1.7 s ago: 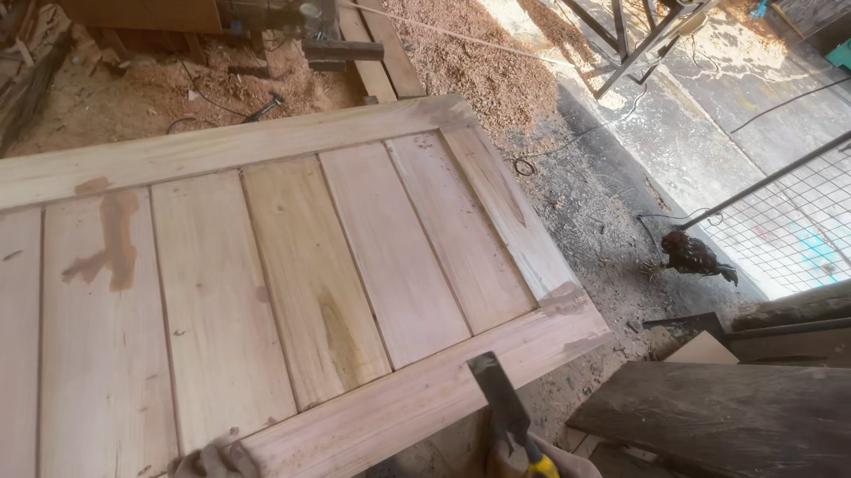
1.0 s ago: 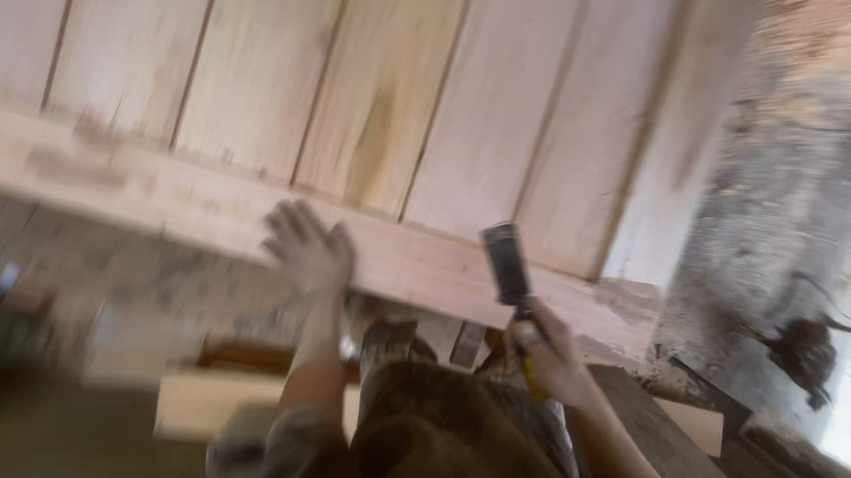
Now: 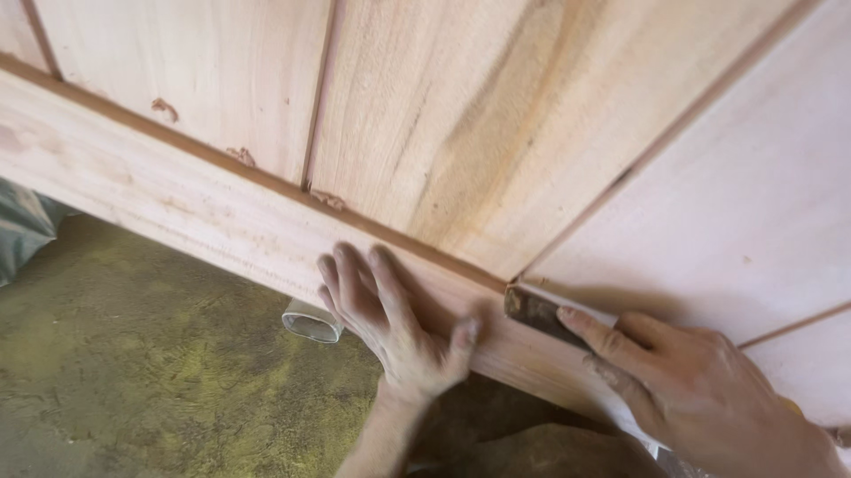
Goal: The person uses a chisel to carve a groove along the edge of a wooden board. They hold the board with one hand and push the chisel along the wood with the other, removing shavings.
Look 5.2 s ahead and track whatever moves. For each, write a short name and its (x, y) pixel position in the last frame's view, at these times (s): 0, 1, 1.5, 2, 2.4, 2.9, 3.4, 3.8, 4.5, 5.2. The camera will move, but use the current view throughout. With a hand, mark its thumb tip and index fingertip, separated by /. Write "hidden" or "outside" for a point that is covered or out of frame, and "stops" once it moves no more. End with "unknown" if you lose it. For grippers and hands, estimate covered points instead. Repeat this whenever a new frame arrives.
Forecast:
wide chisel with yellow and black handle: (556, 321) (542, 358) (499, 338) (492, 308) (608, 304) (553, 291) (610, 339) (598, 362) (535, 359) (556, 376)
left hand: (461, 319)/(367, 254) (478, 329)/(368, 266) (471, 340)/(366, 266) (473, 342)/(373, 259) (500, 330)/(390, 262) (508, 323)/(393, 263) (498, 334)/(394, 264) (502, 346)/(393, 266) (485, 343)/(373, 266) (499, 358)/(379, 268)
right hand: (592, 376)/(560, 305) (603, 428)/(569, 345) (542, 405)/(517, 325) (530, 361)/(507, 282) (645, 340)/(632, 278) (576, 315)/(565, 252) (640, 391)/(622, 304) (647, 426)/(611, 345) (579, 419)/(551, 336) (608, 448)/(571, 358)

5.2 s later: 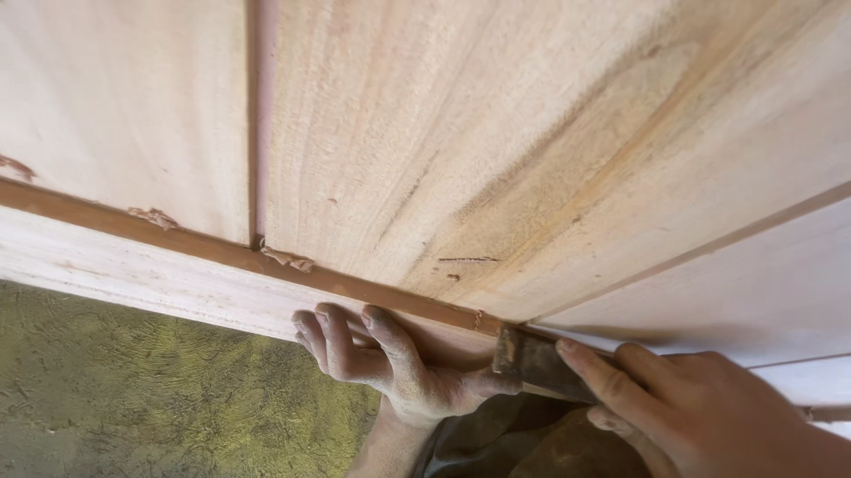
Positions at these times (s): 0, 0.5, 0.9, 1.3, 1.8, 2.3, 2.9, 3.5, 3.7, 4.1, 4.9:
wide chisel with yellow and black handle: (553, 366) (476, 335) (405, 312) (425, 300) (409, 294) (382, 287) (357, 281) (374, 270) (387, 299) (381, 285) (339, 286)
left hand: (506, 390)/(364, 307) (509, 390)/(360, 309) (453, 364)/(365, 313) (487, 364)/(372, 321) (481, 363)/(376, 316) (480, 375)/(380, 317) (467, 362)/(369, 327) (457, 361)/(373, 317) (457, 367)/(374, 312) (465, 362)/(388, 311) (486, 348)/(425, 300)
right hand: (604, 438)/(568, 349) (535, 406)/(501, 322) (477, 384)/(437, 297) (496, 376)/(452, 286) (461, 372)/(427, 278) (440, 356)/(399, 266) (423, 353)/(375, 263) (416, 354)/(380, 262) (440, 359)/(401, 271) (435, 349)/(401, 267) (417, 354)/(370, 277)

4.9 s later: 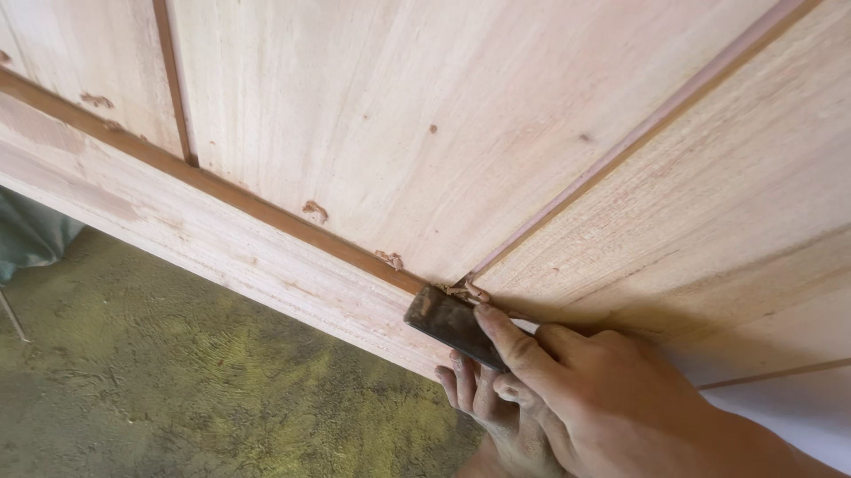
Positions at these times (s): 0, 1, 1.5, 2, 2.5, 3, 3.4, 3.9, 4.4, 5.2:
wide chisel with yellow and black handle: (465, 331) outside (736, 461) (618, 395) (614, 405) (604, 410) (593, 403) (590, 390) (617, 389) (742, 385)
left hand: (605, 411)/(552, 356) (374, 247)/(355, 232) (491, 301)/(472, 276) (488, 327)/(426, 283) (594, 418)/(489, 328) (604, 431)/(483, 335) (597, 430)/(480, 334) (599, 447)/(482, 347) (602, 441)/(480, 339) (585, 429)/(513, 345)
right hand: (532, 406)/(497, 326) (763, 432)/(760, 340) outside/(749, 433) (677, 473)/(632, 391) outside/(641, 398) outside/(632, 401) outside/(609, 388) (636, 468)/(598, 376) (653, 459)/(621, 366) (767, 451)/(736, 357)

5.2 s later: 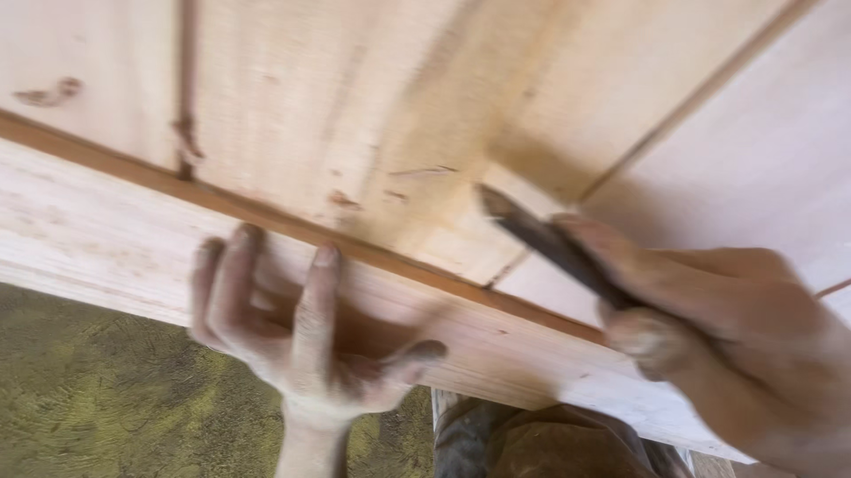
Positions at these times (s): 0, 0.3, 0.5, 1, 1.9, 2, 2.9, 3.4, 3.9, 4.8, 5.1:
wide chisel with yellow and black handle: (585, 268) (687, 363) (703, 383) (649, 350) (594, 336) (574, 334) (498, 298) (524, 313) (515, 308) (617, 351) (591, 351)
left hand: (428, 351)/(309, 252) (527, 358)/(454, 302) (625, 382)/(537, 330) (658, 391)/(531, 326) (616, 395)/(514, 337) (610, 393)/(510, 337) (587, 378)/(510, 325) (583, 390)/(514, 327) (587, 391)/(523, 319) (571, 366)/(474, 310) (588, 382)/(476, 312)
right hand: (618, 331)/(576, 241) (716, 410)/(688, 339) (728, 425)/(692, 354) (711, 407)/(658, 338) (650, 392)/(600, 322) (624, 389)/(580, 311) (562, 357)/(514, 297) (578, 364)/(534, 298) (576, 367)/(518, 301) (672, 400)/(620, 339) (653, 402)/(592, 331)

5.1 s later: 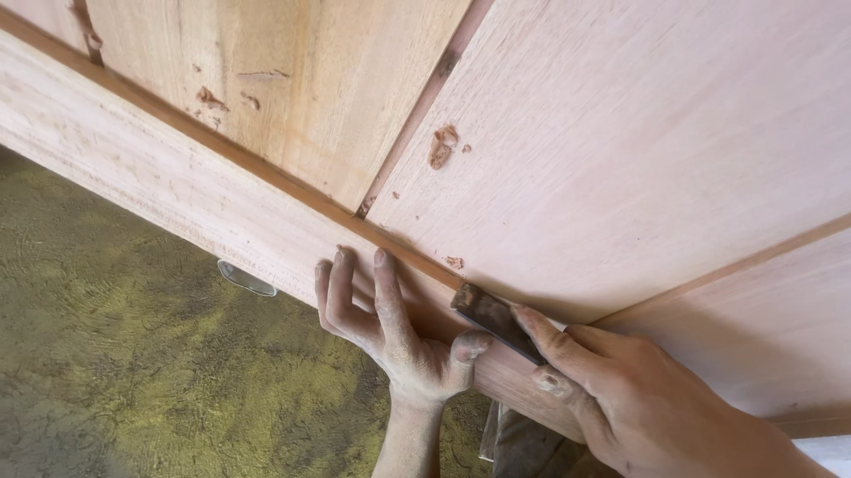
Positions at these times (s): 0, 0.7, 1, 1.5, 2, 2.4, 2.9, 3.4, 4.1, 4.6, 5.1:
wide chisel with yellow and black handle: (509, 328) (430, 288) (431, 290) (435, 281) (424, 265) (759, 376) (717, 441) (724, 470) (667, 425) (631, 409) (587, 383)
left hand: (474, 345)/(381, 256) (427, 331)/(362, 259) (416, 332)/(359, 259) (425, 334)/(374, 258) (425, 334)/(376, 255) (419, 264)/(394, 219) (606, 398)/(535, 357) (694, 474)/(583, 384) (685, 477)/(587, 388) (633, 445)/(543, 368) (595, 414)/(491, 344)
right hand: (559, 392)/(514, 308) (465, 354)/(447, 278) (457, 347)/(424, 264) (465, 358)/(444, 274) (473, 334)/(440, 262) (759, 413)/(764, 331) outside/(721, 416) outside/(727, 441) outside/(680, 414) outside/(653, 399) (637, 453)/(606, 374)

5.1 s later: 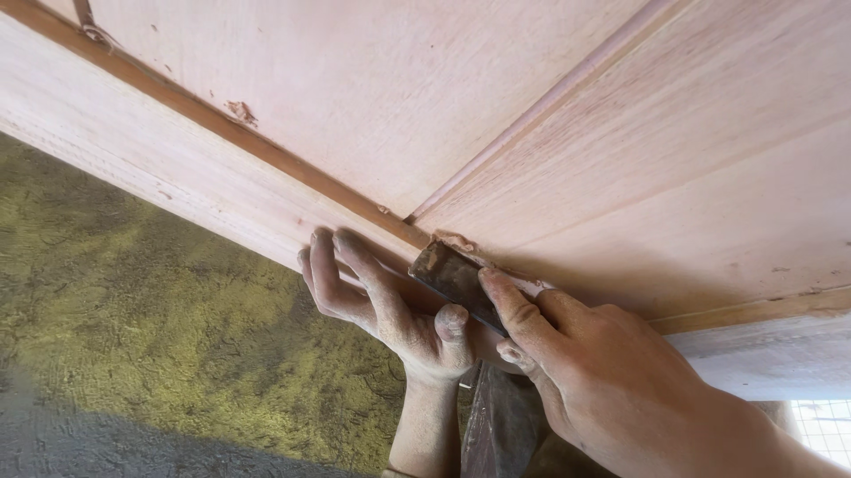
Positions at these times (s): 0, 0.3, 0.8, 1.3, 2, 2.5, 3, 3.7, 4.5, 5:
wide chisel with yellow and black handle: (468, 288) (448, 280) (440, 291) (433, 266) (424, 262) (405, 249) (350, 214) (605, 380) (558, 350) (568, 350)
left hand: (447, 313)/(341, 237) (426, 309)/(323, 231) (417, 316)/(325, 225) (431, 308)/(329, 220) (424, 319)/(346, 231) (430, 310)/(369, 248) (418, 287)/(366, 249) (541, 364)/(455, 287) (548, 388)/(466, 292) (551, 393)/(472, 298)
right hand: (508, 357)/(491, 278) (490, 354)/(473, 274) (470, 355)/(452, 267) (469, 339)/(451, 261) (460, 337)/(441, 243) (453, 330)/(432, 242) (400, 295)/(380, 218) (630, 447)/(627, 367) (583, 422)/(573, 336) (599, 428)/(580, 332)

